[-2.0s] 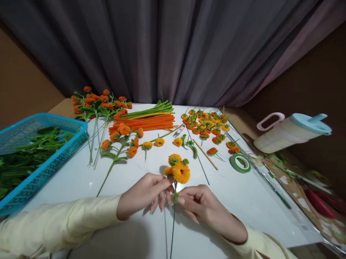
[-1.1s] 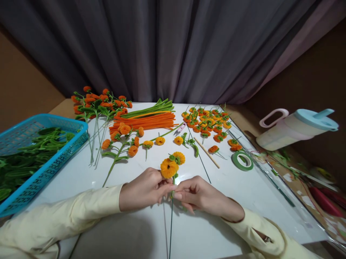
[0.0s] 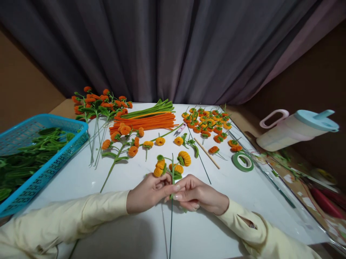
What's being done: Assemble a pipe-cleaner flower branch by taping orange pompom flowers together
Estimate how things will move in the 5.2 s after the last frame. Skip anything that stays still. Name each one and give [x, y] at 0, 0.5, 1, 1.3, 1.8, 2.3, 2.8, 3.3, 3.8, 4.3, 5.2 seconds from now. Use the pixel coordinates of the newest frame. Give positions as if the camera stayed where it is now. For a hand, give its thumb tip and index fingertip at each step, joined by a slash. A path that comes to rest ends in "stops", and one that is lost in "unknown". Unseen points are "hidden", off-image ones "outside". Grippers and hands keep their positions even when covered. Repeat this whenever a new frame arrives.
yellow-orange pompom flower branch: [173, 179] [173, 178] [173, 178] [175, 178] [173, 174] [172, 173] [171, 173] [167, 169] [168, 170] [169, 171] [173, 175]
left hand: [180, 187]/[169, 192] [182, 189]/[172, 189] [180, 192]/[171, 192] [179, 191]/[174, 187] [175, 184]/[166, 190] [174, 180]/[167, 189] [175, 178]/[169, 186] [174, 173]/[165, 183] [174, 176]/[165, 188] [174, 174]/[157, 194] [170, 179]/[171, 166]
right hand: [174, 198]/[169, 205] [173, 196]/[170, 203] [171, 199]/[168, 206] [173, 199]/[169, 207] [170, 195]/[183, 210] [169, 189]/[174, 207] [168, 186]/[166, 199] [165, 182]/[165, 195] [168, 183]/[164, 193] [170, 186]/[169, 196] [173, 191]/[174, 198]

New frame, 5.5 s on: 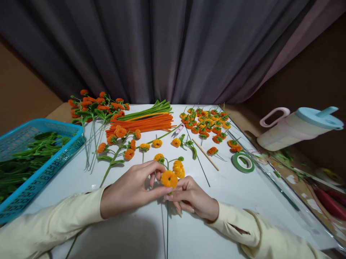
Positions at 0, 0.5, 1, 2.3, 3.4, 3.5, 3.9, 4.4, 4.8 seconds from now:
left hand: [169, 189]/[166, 177] [164, 192]/[160, 199] [172, 192]/[168, 199] [168, 189]/[164, 203] [170, 186]/[161, 206] [170, 187]/[161, 206] [169, 185]/[155, 203] [170, 185]/[166, 189] [169, 188]/[164, 198]
right hand: [167, 197]/[172, 203] [167, 198]/[170, 204] [168, 197]/[171, 206] [168, 188]/[164, 207] [169, 191]/[173, 210] [169, 195]/[177, 210] [168, 194]/[180, 209] [168, 193]/[178, 208] [166, 197]/[172, 210]

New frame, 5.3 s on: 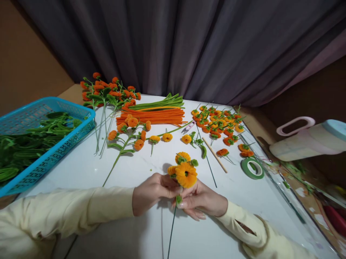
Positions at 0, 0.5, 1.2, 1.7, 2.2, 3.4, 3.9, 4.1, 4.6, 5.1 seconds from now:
yellow-orange pompom flower branch: [181, 183] [182, 183] [176, 175] stops
left hand: [186, 193]/[181, 200] [187, 191]/[183, 194] [183, 182]/[179, 192] [185, 184]/[179, 188] [186, 184]/[187, 191] [181, 176]/[186, 182] [185, 177]/[185, 191] [185, 180]/[188, 185] [184, 182]/[187, 183] [185, 183]/[179, 193]
right hand: [180, 205]/[174, 210] [181, 206]/[176, 210] [175, 197]/[173, 205] [173, 195]/[178, 211] [175, 196]/[180, 211] [175, 189]/[178, 207] [176, 188]/[180, 204] [176, 188]/[180, 207] [177, 189]/[183, 209] [178, 203]/[186, 213]

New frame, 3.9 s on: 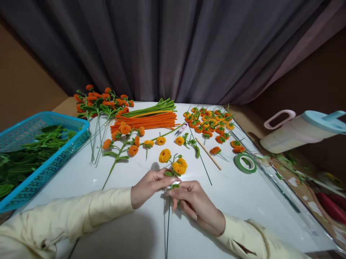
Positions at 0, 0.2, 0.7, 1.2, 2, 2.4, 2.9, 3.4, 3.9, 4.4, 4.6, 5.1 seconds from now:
left hand: [176, 178]/[178, 190] [177, 180]/[181, 185] [176, 182]/[180, 183] [177, 182]/[173, 193] [178, 182]/[178, 191] [178, 184]/[178, 192] [178, 184]/[175, 193] [177, 183]/[175, 194] [177, 182]/[175, 194] [178, 185]/[174, 198] [178, 187]/[179, 195] [178, 186]/[168, 199]
right hand: [169, 189]/[174, 204] [169, 188]/[173, 207] [169, 189]/[177, 209] [171, 203]/[180, 213] [170, 197]/[169, 205] [183, 159]/[179, 158] [165, 157]/[167, 155] [166, 160]/[161, 158] [178, 149]/[175, 144] [173, 203]/[173, 197] [168, 203]/[172, 199] [168, 200]/[176, 214]

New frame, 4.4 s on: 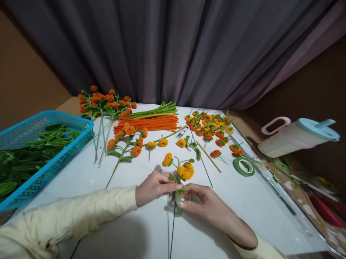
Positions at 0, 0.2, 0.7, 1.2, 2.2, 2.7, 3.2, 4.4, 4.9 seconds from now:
left hand: [182, 186]/[178, 198] [182, 187]/[183, 196] [182, 187]/[172, 199] [181, 186]/[169, 198] [184, 187]/[182, 189] [184, 189]/[180, 189] [184, 188]/[186, 188] [182, 179]/[183, 189] [186, 183]/[180, 187]
right hand: [177, 203]/[177, 198] [173, 202]/[176, 199] [173, 200]/[180, 214] [182, 199]/[183, 212] [177, 195]/[190, 214] [178, 197]/[192, 214] [177, 198]/[190, 213] [180, 196]/[186, 211] [177, 196]/[185, 212]

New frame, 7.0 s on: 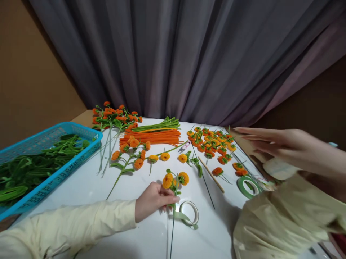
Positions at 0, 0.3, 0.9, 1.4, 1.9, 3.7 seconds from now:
single yellow-orange pompom flower: [182, 158] [181, 157] [190, 150] [203, 157] [192, 186] [184, 155]

